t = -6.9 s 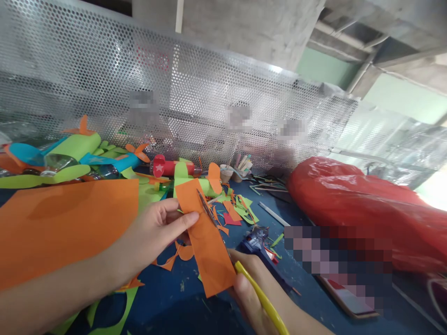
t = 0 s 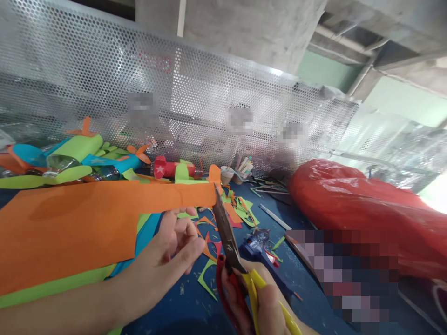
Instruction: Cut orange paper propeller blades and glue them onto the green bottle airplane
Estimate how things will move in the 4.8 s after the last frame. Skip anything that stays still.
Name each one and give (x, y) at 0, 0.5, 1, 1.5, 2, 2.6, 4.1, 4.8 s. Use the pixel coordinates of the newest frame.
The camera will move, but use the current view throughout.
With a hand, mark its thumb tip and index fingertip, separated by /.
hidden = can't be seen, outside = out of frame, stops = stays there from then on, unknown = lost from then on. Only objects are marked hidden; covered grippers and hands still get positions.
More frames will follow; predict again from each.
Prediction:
yellow and red handled scissors: (226, 268) (221, 282) (223, 289) (223, 288) (224, 288) (225, 279) (224, 275) (223, 273)
orange paper strip with traced propeller: (157, 197) (132, 236) (135, 253) (137, 258) (138, 257) (141, 221) (166, 183) (165, 181)
left hand: (204, 235)/(196, 230) (189, 216)/(172, 257) (198, 228)/(196, 266) (201, 233)/(205, 263) (198, 229)/(205, 259) (187, 224)/(174, 257) (188, 217)/(178, 237) (182, 195)/(174, 220)

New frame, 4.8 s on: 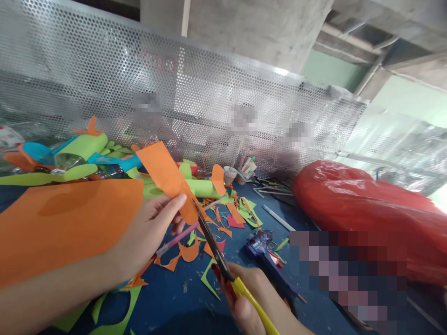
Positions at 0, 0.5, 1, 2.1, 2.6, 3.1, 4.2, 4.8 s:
orange paper strip with traced propeller: (170, 180) (170, 176) (181, 219) (192, 196) stops
left hand: (186, 194)/(178, 218) (187, 194)/(180, 222) (190, 210)/(187, 224) (199, 210)/(191, 243) (199, 214)/(192, 250) (199, 213)/(193, 249) (198, 210)/(192, 246) (194, 207)/(187, 239)
right hand: (231, 303)/(234, 306) (236, 304)/(232, 307) (237, 310)/(229, 301) (251, 307)/(219, 294) (248, 298)/(215, 291) (246, 298)/(221, 293) unknown

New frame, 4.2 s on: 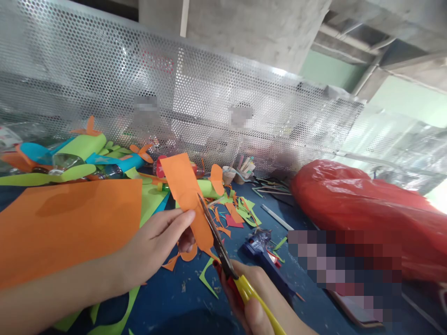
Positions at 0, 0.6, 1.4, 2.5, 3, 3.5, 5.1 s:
orange paper strip with traced propeller: (190, 199) (191, 199) (189, 200) (195, 208) (197, 211) hidden (196, 223)
left hand: (196, 209)/(190, 246) (192, 206)/(185, 238) (190, 203)/(187, 226) (198, 211)/(187, 234) (199, 213)/(189, 241) unknown

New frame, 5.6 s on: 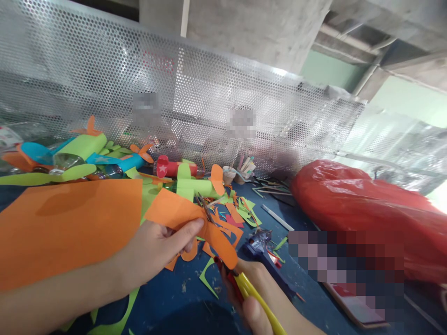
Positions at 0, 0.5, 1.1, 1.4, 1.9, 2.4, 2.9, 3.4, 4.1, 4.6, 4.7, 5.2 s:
orange paper strip with traced propeller: (196, 221) (194, 218) (193, 216) (191, 216) (189, 215) (187, 211) (187, 209) (187, 207) (185, 206) (188, 209) (190, 213) (199, 229)
left hand: (200, 220)/(185, 251) (202, 214)/(185, 239) (202, 212)/(186, 233) (200, 211)/(185, 231) (200, 207)/(198, 222) (199, 204)/(197, 220) (200, 205)/(196, 220) (195, 200)/(194, 218) (197, 200)/(196, 214) (194, 196)/(197, 201) (196, 199)/(198, 206) (206, 217)/(211, 226)
right hand: (239, 300)/(234, 298) (237, 298)/(231, 295) (237, 295)/(235, 295) (234, 295)/(234, 295) (233, 292)/(235, 295) (234, 296)/(237, 298) (236, 297)/(237, 299) (237, 297)/(235, 297) (234, 300)/(234, 298) (234, 301)/(230, 297) (235, 303)/(225, 296) (243, 297)/(224, 296)

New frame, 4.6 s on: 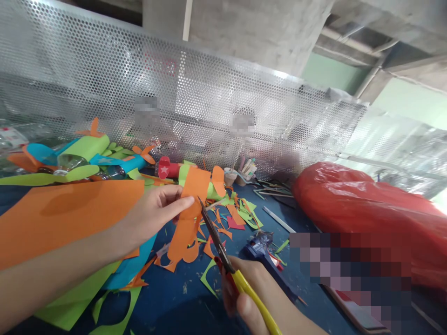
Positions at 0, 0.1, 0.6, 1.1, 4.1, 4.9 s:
orange paper strip with traced propeller: (190, 210) (191, 214) (200, 230) (206, 238) stops
left hand: (196, 198)/(199, 202) (198, 201)/(200, 208) (208, 218)/(212, 228) (211, 225)/(216, 232) (213, 229)/(209, 255) (209, 217)/(201, 243)
right hand: (236, 303)/(231, 299) (237, 305)/(226, 297) (244, 298)/(225, 298) (247, 301)/(225, 296) unknown

